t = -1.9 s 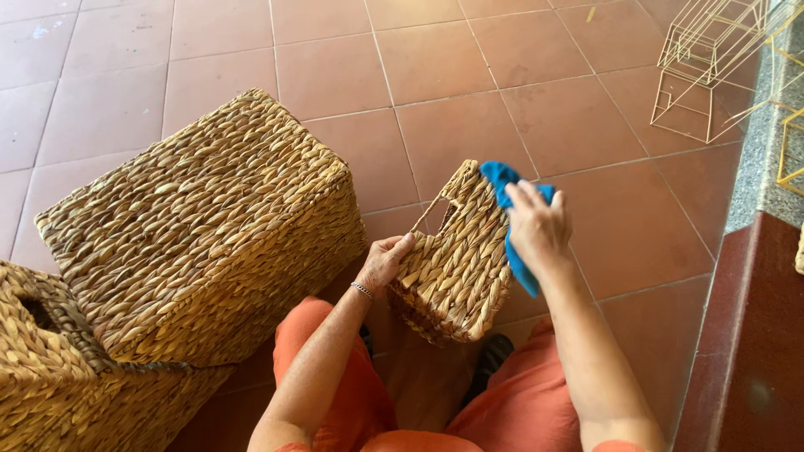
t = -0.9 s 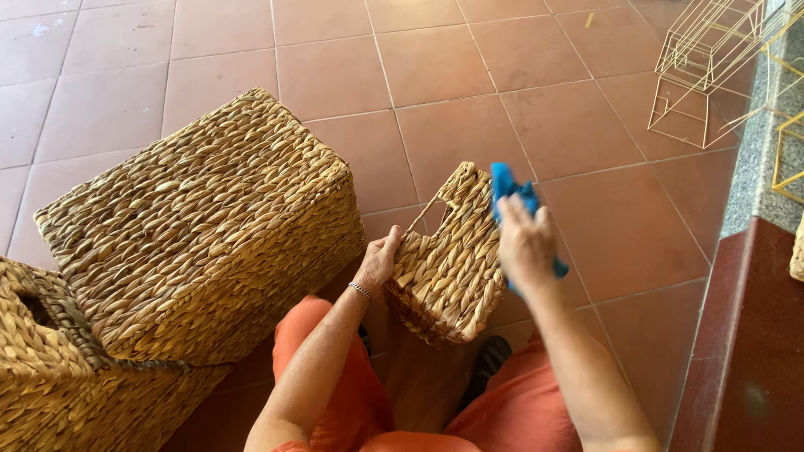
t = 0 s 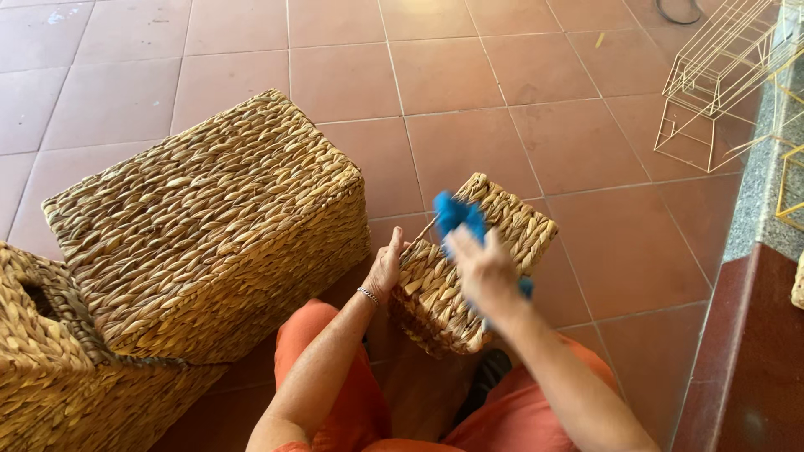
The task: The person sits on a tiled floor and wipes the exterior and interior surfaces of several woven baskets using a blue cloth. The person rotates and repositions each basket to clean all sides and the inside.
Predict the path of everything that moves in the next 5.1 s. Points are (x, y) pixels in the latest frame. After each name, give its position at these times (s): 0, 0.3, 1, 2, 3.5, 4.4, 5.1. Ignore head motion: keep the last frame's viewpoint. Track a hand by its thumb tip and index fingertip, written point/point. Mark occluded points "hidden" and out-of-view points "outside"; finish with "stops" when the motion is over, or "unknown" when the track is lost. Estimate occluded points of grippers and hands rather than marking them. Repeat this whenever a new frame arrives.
small woven basket: (475, 261) (479, 250) (479, 247) (488, 262) (455, 285) (454, 289) (463, 290)
blue cloth: (465, 232) (442, 281) (460, 292) (535, 318) (476, 262) (492, 252) (430, 289)
left hand: (396, 230)/(419, 251) (404, 228)/(419, 246) (406, 230)/(418, 238) (414, 250)/(425, 260) (365, 286)/(368, 294) (361, 286)/(374, 288) (369, 274)/(377, 273)
right hand: (467, 250)/(449, 231) (466, 308)/(440, 293) (471, 325)/(459, 307) (546, 305)/(557, 285) (486, 262)/(476, 247) (497, 243)/(492, 237) (438, 305)/(429, 292)

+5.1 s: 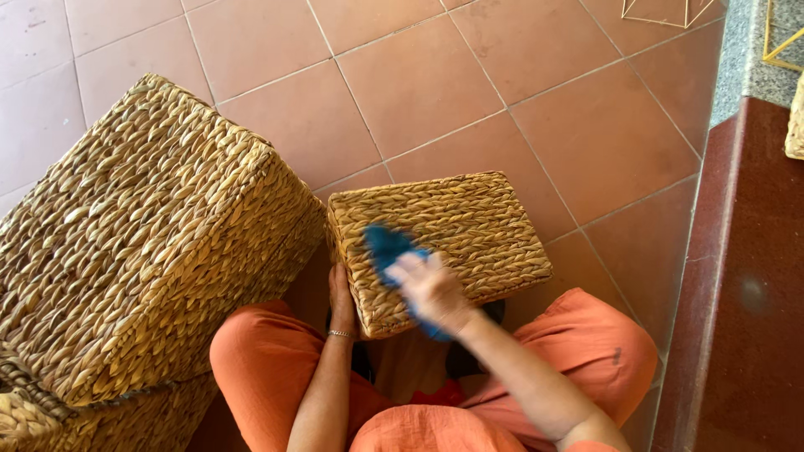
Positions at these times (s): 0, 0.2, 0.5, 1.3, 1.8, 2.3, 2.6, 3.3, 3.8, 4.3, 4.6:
blue cloth: (397, 266) (526, 242) (486, 240) (504, 248) (417, 215) (481, 240) (393, 278) (407, 262) (514, 206) (389, 273) (506, 245)
left hand: (337, 263)/(349, 256) (343, 259)/(345, 256) (341, 259)/(355, 252) (347, 256)/(351, 252) (348, 259)/(348, 256) (351, 260)/(352, 257) (348, 260)/(356, 254) (352, 255)/(358, 251) (357, 253)/(359, 251) stops
right hand: (409, 280)/(396, 270) (515, 241)/(517, 224) (470, 262)/(471, 245) (495, 250)/(503, 230) (432, 212)/(413, 207) (476, 243)/(477, 228) (415, 297)/(397, 282) (409, 290)/(403, 267) (513, 211)/(516, 191) (406, 296)/(395, 281) (515, 254)/(509, 237)

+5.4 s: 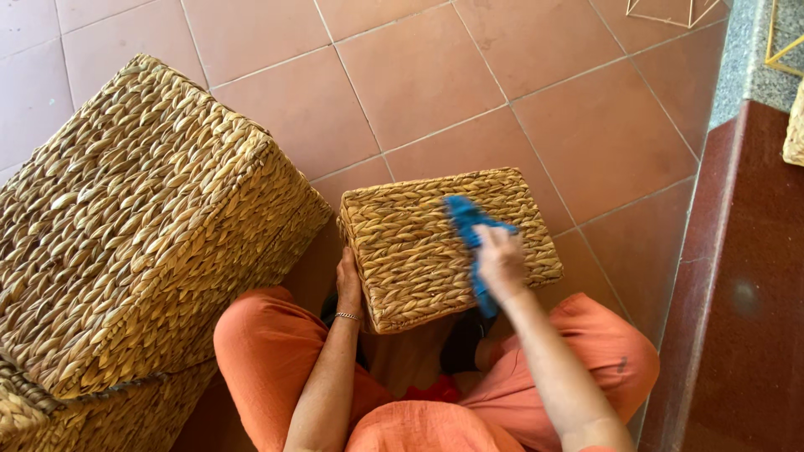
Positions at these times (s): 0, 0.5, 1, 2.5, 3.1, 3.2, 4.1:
small woven basket: (447, 249) (447, 256) (445, 234) (434, 232) (448, 232) (447, 235) (451, 245)
blue cloth: (475, 236) (548, 235) (556, 231) (521, 207) (379, 240) (443, 213) (500, 213)
left hand: (345, 251)/(362, 248) (341, 245)/(360, 245) (340, 243)/(340, 234) (348, 256)/(336, 243) (351, 265)/(336, 251) (354, 269)/(340, 255) (361, 278)/(344, 261)
right hand: (486, 240)/(475, 227) (557, 212)/(566, 203) (563, 211)/(566, 201) (514, 219)/(517, 199) (404, 259)/(384, 248) (456, 231)/(440, 218) (497, 223)/(492, 207)

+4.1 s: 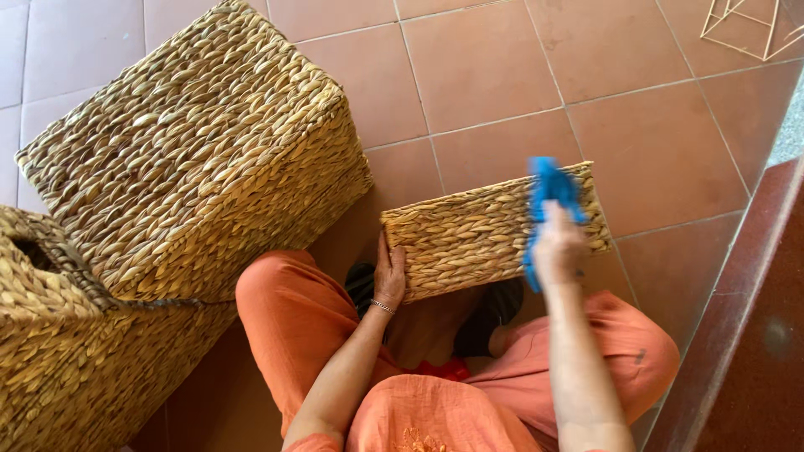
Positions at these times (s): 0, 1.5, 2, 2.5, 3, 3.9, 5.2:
small woven basket: (492, 232) (501, 238) (499, 238) (500, 239) (501, 238) (511, 232) (503, 234)
blue cloth: (551, 207) (570, 218) (568, 216) (568, 217) (568, 217) (494, 213) (475, 213)
left hand: (399, 248)/(384, 229) (416, 227)/(417, 211) (417, 219)/(416, 217) (421, 223)/(417, 224) (421, 221)/(422, 219) (413, 222)/(412, 218) (382, 200)/(401, 197)
right hand: (546, 217)/(545, 200) (552, 236)/(566, 214) (550, 237)/(564, 215) (550, 236)/(564, 215) (551, 236)/(564, 215) (502, 230)/(494, 227) (470, 249)/(466, 230)

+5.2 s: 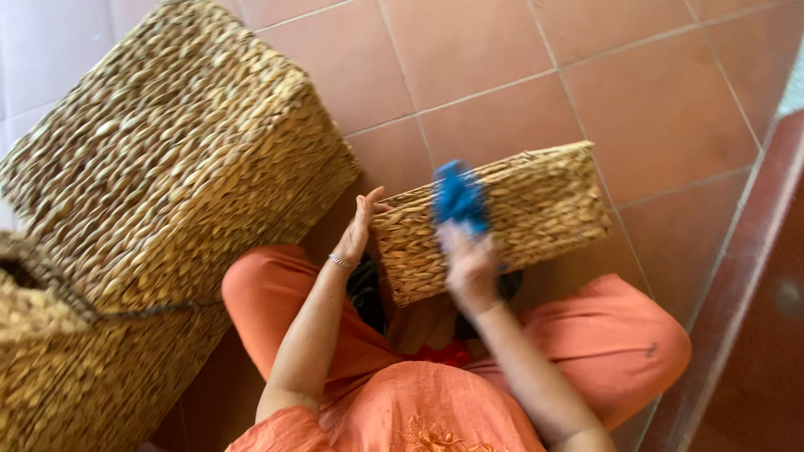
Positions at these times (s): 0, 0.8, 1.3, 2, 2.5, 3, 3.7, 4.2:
small woven basket: (492, 222) (488, 230) (484, 226) (495, 205) (480, 183) (476, 200) (473, 196) (465, 201)
blue cloth: (461, 203) (466, 213) (580, 204) (530, 153) (503, 180) stops
black-handled scissors: hidden hidden hidden hidden (665, 410) (578, 443) (606, 331) (633, 224)
left hand: (362, 198)/(383, 191) (354, 203)/(388, 199) (394, 216)/(396, 209) (406, 194)/(401, 189) (401, 173)/(396, 171) (386, 175)/(392, 168) (445, 187)/(440, 183) (439, 174)/(437, 174)
right hand: (456, 244)/(449, 225) (429, 270)/(417, 252) (562, 225)/(570, 201) (509, 205)/(532, 166) (507, 201)/(518, 178) (633, 340)/(634, 336) (655, 342)/(669, 344) (615, 245)/(641, 210)

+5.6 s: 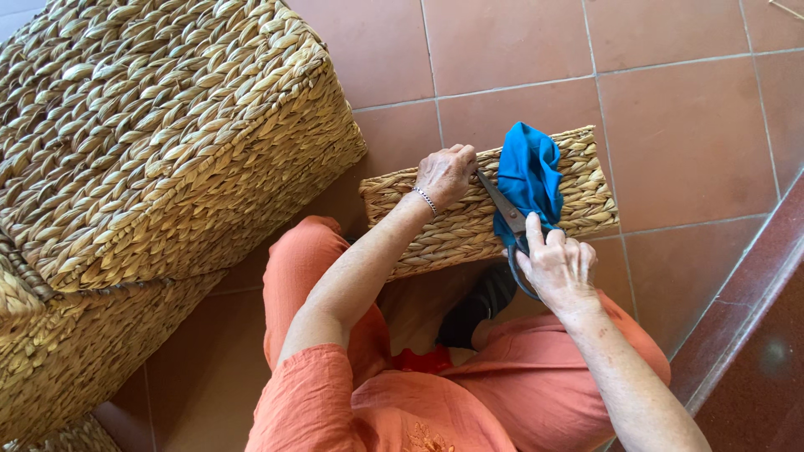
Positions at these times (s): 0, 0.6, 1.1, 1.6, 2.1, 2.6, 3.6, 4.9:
small woven basket: (487, 203) (490, 201) (491, 198) (498, 199) stops
blue cloth: (529, 182) (529, 182) (529, 182) (529, 182) (529, 182) (476, 182) (473, 213) (525, 195)
black-handled scissors: (510, 222) (516, 221) (513, 219) (520, 228) (678, 289) hidden hidden hidden
left hand: (475, 162)/(470, 162) (476, 164)/(472, 164) (480, 168)/(476, 169) (451, 141)/(451, 145) (519, 196)/(515, 145) (466, 208)/(473, 199) (397, 206)/(365, 184) (392, 206)/(379, 188)
right hand: (512, 256)/(533, 217) (512, 255)/(537, 215) (510, 248)/(533, 209) (513, 253)/(538, 216) (717, 293)/(723, 299) (709, 348)/(712, 349) (438, 248)/(453, 218) (487, 237)/(483, 221)

